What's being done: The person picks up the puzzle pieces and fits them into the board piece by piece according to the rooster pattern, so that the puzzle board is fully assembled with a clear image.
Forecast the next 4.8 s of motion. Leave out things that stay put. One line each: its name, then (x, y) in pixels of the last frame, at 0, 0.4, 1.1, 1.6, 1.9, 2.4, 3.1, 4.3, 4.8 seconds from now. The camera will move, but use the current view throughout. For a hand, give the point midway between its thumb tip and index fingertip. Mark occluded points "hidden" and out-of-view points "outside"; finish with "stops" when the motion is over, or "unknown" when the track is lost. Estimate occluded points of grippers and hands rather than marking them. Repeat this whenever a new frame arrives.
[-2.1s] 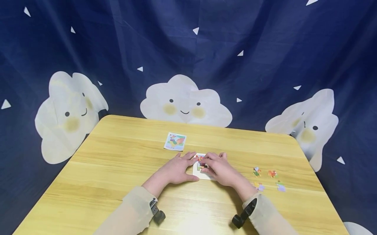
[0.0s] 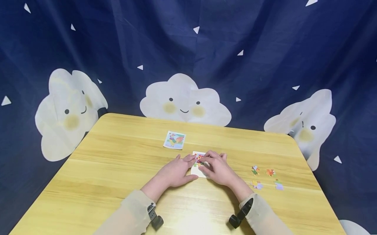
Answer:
right hand: (197, 166) (198, 165) (198, 165) (208, 164) (218, 164) (238, 165) (252, 167) (251, 170) (249, 170)

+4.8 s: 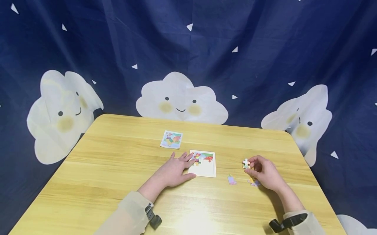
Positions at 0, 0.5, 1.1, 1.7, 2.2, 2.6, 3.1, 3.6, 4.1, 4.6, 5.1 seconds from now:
green and blue rooster-body puzzle piece: (246, 164) (244, 164) (242, 164) (239, 161) (229, 162) (221, 162) (213, 163) (207, 162) (202, 161) stops
right hand: (247, 167) (246, 166) (245, 166) (240, 160) (231, 161) (223, 161) (216, 160) (209, 160) (204, 160) (202, 162) (200, 163)

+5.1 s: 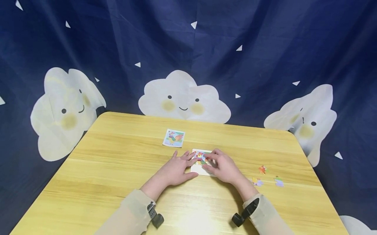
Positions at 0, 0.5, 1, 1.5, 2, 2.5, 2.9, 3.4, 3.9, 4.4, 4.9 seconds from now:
right hand: (202, 162) (202, 161) (202, 162) (202, 162) (202, 162) (205, 163) (216, 164) (234, 165) (251, 165) (260, 168) (261, 169)

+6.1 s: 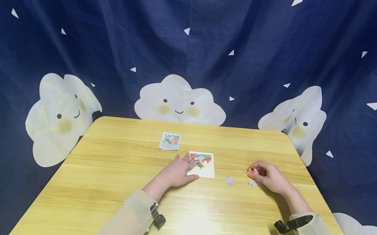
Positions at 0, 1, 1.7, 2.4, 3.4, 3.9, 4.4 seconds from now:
orange rooster-tail puzzle piece: (252, 171) (238, 167) (219, 163) (206, 163) stops
right hand: (249, 174) (235, 168) (216, 165) (205, 165) stops

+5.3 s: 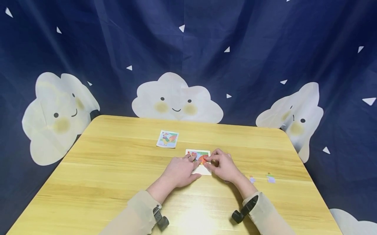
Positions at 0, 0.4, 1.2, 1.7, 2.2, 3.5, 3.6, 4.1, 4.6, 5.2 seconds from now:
lavender and pink corner puzzle piece: hidden hidden hidden (227, 177) (227, 178) (225, 177) (224, 176) (215, 171) (205, 167) (194, 167)
left hand: (201, 168) (195, 168) (191, 169) stops
right hand: (203, 163) (205, 162) (222, 174) (225, 178) (225, 179) (222, 178) (221, 177) (213, 172) (203, 168) (191, 168)

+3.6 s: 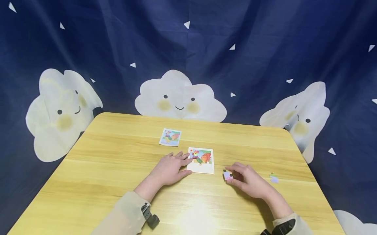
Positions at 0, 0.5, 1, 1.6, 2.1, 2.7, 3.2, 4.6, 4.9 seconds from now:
lavender and pink corner puzzle piece: (227, 176) (218, 171) (208, 167) (197, 166) (194, 165) stops
right hand: (225, 176) (216, 171) (206, 167) (194, 167) (190, 165) (191, 165) (190, 167) (192, 167) (193, 167)

